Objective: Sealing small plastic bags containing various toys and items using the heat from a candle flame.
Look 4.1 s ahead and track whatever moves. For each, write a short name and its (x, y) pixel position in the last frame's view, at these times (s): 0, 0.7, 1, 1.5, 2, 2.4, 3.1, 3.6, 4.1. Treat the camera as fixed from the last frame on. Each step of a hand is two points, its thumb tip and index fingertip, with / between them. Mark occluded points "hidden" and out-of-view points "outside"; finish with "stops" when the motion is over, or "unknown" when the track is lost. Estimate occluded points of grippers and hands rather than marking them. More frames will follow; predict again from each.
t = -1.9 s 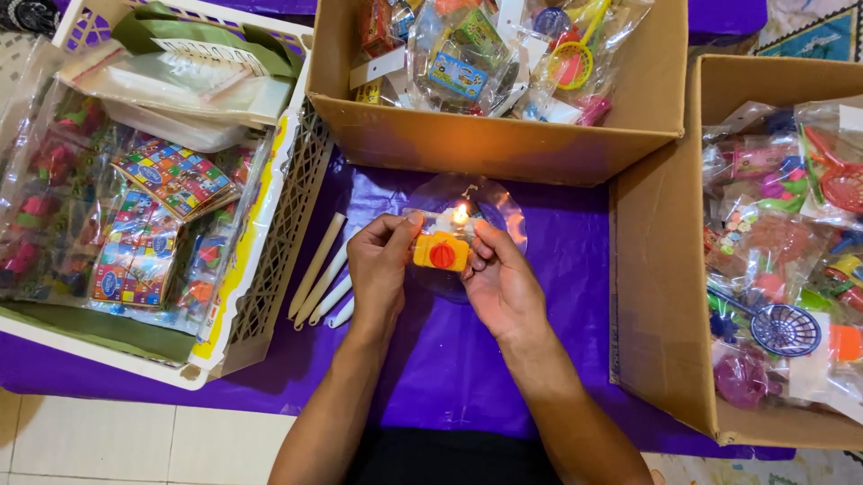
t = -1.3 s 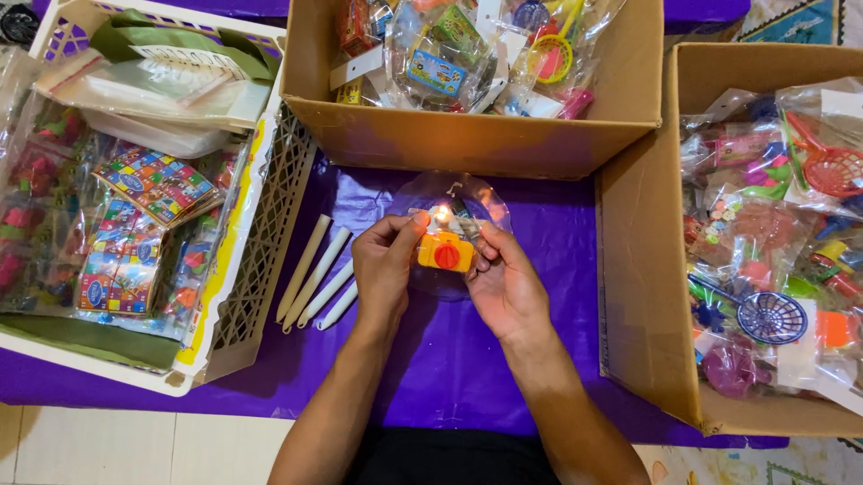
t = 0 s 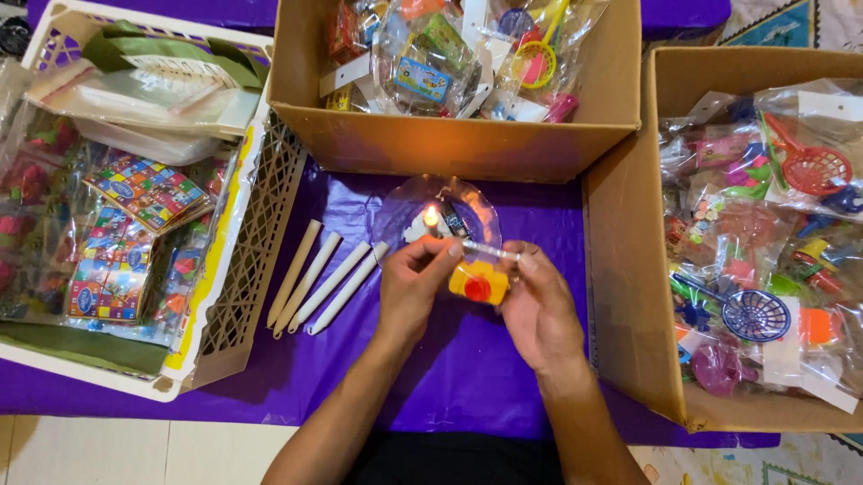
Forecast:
yellow toy camera in a clear bag: (479, 280) (474, 295) (468, 293) (455, 293) (440, 287) (444, 280) (447, 276) (448, 274) (454, 280)
left hand: (461, 247)/(462, 252) (471, 274)/(467, 263) (462, 268)/(459, 263) (443, 272)/(444, 251) (430, 256)/(431, 255) (423, 249)/(425, 246) (421, 238)/(428, 239) (426, 235)/(427, 236) (443, 268)/(439, 266)
right hand: (521, 258)/(508, 249) (474, 270)/(473, 268) (469, 274)/(471, 276) (457, 270)/(458, 276) (455, 270)/(456, 262) (458, 262)/(460, 259) (474, 253)/(473, 258) (477, 252)/(476, 258) (472, 275)/(489, 267)

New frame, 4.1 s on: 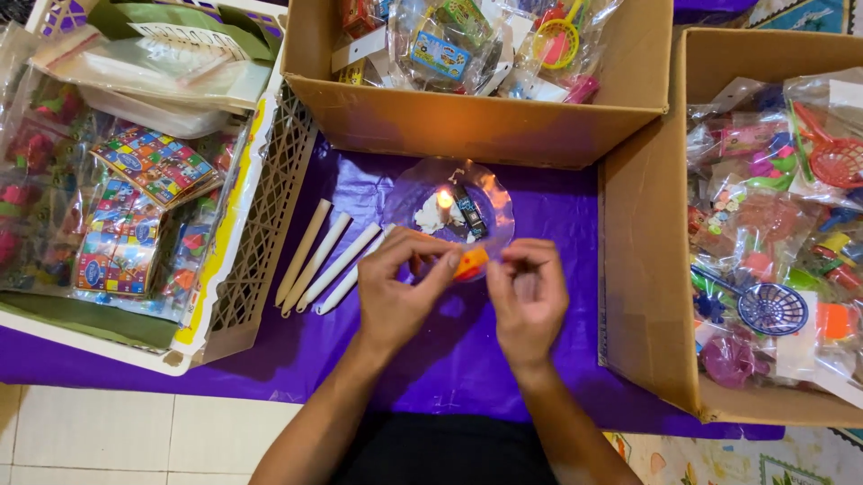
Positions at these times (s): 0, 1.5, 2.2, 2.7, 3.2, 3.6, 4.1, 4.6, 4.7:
yellow toy camera in a clear bag: (469, 263) (421, 253) (409, 248) (403, 245) (401, 241) (409, 240) (419, 237) (429, 235) (431, 234)
left hand: (459, 251)/(455, 248) (396, 225)/(396, 227) (376, 217)/(380, 213) (372, 216)/(372, 217) (365, 217)/(366, 219) (374, 217)/(375, 217) (384, 210)/(384, 212) (397, 207)/(397, 209) (401, 206)/(400, 208)
right hand: (487, 259)/(504, 251) (460, 222)/(463, 224) (448, 215)/(454, 221) (438, 214)/(443, 219) (433, 208)/(430, 211) (443, 210)/(442, 212) (452, 203)/(454, 211) (462, 200)/(466, 209) (463, 200)/(465, 208)

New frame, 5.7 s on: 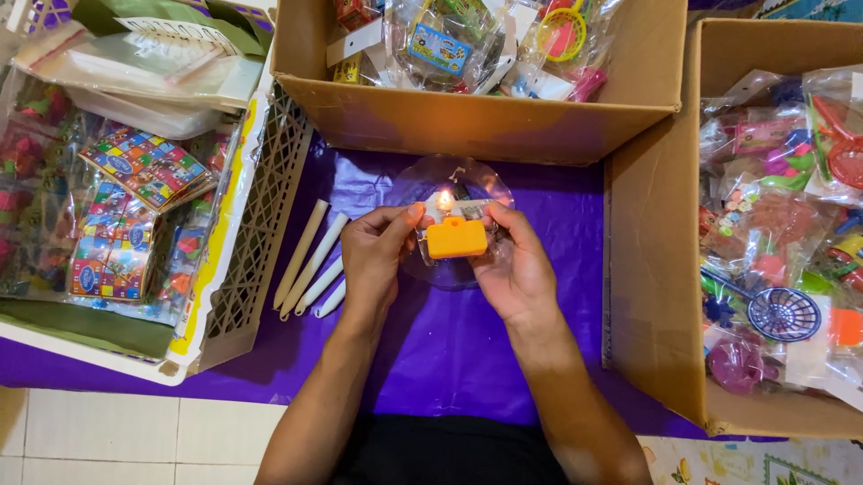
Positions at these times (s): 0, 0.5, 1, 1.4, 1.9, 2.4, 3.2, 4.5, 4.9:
yellow toy camera in a clear bag: (456, 237) (466, 238) (480, 240) (485, 275) (472, 294) (471, 298) (452, 315) (450, 302) (451, 291)
left hand: (419, 208)/(420, 215) (433, 204)/(432, 216) (451, 207)/(447, 219) (470, 240)/(467, 242) (471, 254)/(465, 261) (470, 271)/(468, 257) (456, 293)/(455, 288) (448, 279)/(449, 267) (438, 264)/(441, 242)
right hand: (492, 204)/(488, 208) (503, 208)/(500, 212) (521, 214)/(518, 218) (512, 247)/(512, 246) (492, 262)/(493, 276) (489, 262)/(491, 277) (455, 294)/(459, 292) (482, 267)/(485, 260) (481, 266)/(483, 263)

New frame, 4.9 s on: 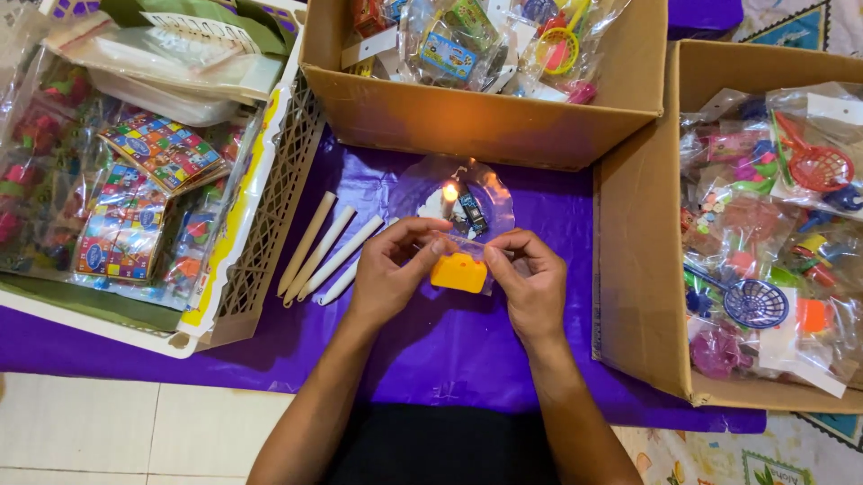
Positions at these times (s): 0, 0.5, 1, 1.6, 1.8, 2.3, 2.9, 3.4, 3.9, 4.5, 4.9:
yellow toy camera in a clear bag: (458, 271) (454, 264) (447, 255) (457, 252) (463, 249) (468, 245) (473, 241) (466, 235) (454, 229) (440, 225) (426, 223)
left hand: (448, 243)/(451, 224) (439, 226)/(440, 216) (439, 217)/(436, 217) (450, 209)/(448, 215) (454, 206)/(451, 216) (457, 200)/(455, 216) (461, 198)/(459, 214) (448, 195)/(448, 209) (433, 190)/(435, 204) (414, 188)/(418, 198) (399, 189)/(402, 199)
right hand: (487, 248)/(488, 247) (486, 239)/(484, 239) (485, 238)/(483, 240) (499, 233)/(495, 234) (504, 231)/(496, 237) (514, 231)/(507, 235) (517, 225)/(514, 234) (510, 220)/(506, 228) (496, 211)/(491, 220) (480, 201)/(475, 210) (464, 197)/(460, 208)

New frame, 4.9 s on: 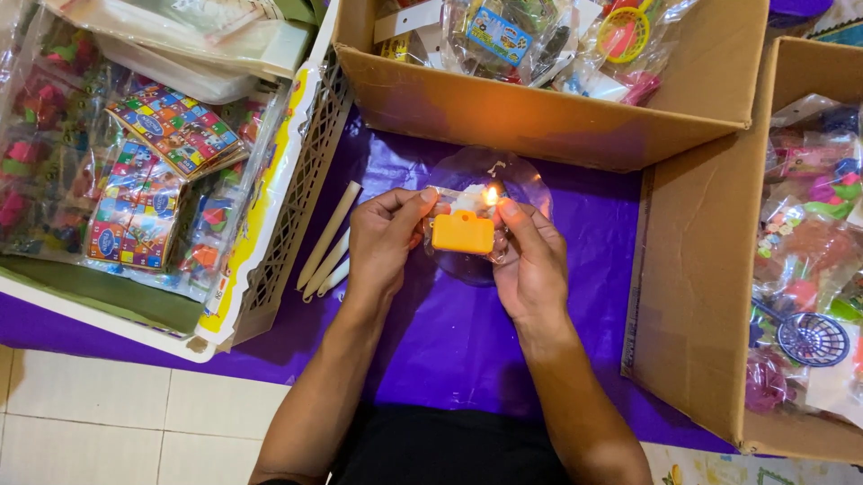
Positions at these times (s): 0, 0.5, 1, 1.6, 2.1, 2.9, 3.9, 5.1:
yellow toy camera in a clear bag: (462, 232) (469, 244) (434, 240) (444, 233) (463, 232) (501, 282) (506, 326) (558, 286)
left hand: (435, 194)/(437, 204) (446, 206)/(448, 215) (406, 203)/(409, 214) (418, 193)/(421, 205) (440, 194)/(442, 205) (507, 271)/(502, 233) (525, 334)/(527, 302) (490, 282)/(503, 275)
right hand: (506, 205)/(500, 217) (521, 224)/(513, 227) (481, 215)/(483, 223) (493, 209)/(493, 216) (517, 212)/(513, 219) (532, 256)/(530, 266) (530, 319)/(530, 317) (622, 301)/(611, 301)

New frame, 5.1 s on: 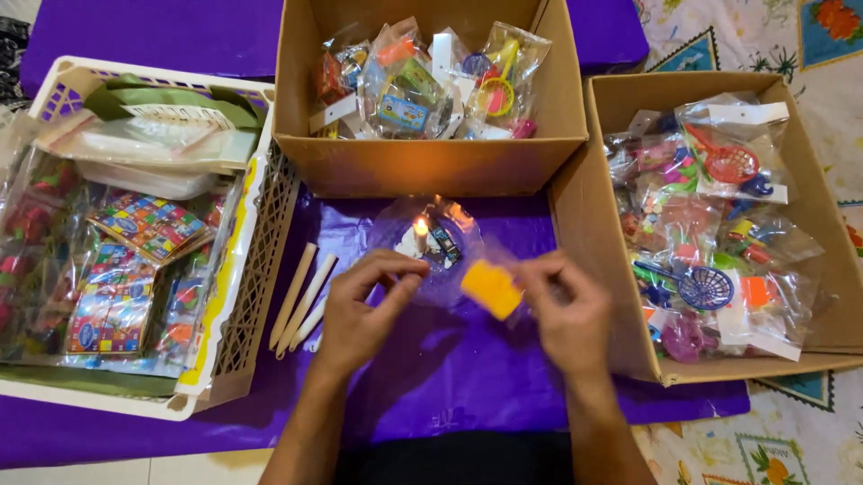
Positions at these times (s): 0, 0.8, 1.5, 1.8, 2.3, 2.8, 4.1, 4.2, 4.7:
yellow toy camera in a clear bag: (492, 287) (424, 51) (469, 57) (469, 57) (469, 57) (469, 57) hidden hidden hidden
small multicolored trinket in a clear bag: hidden hidden hidden hidden hidden hidden (542, 341) (514, 340) (500, 336)
left hand: (418, 278)/(427, 270) (360, 144)/(361, 137) (359, 139)/(360, 130) (367, 140)/(376, 116) (657, 313)/(697, 291) (661, 321)/(690, 295) (518, 323)/(522, 302) (504, 313)/(514, 302) (504, 316)/(503, 284)
right hand: (521, 271)/(516, 274) (403, 138)/(385, 109) (425, 122)/(411, 102) (536, 76)/(516, 54) (723, 281)/(700, 258) (692, 243)/(711, 229) (592, 335)/(587, 333) (555, 343)/(550, 336) (517, 318)/(515, 312)

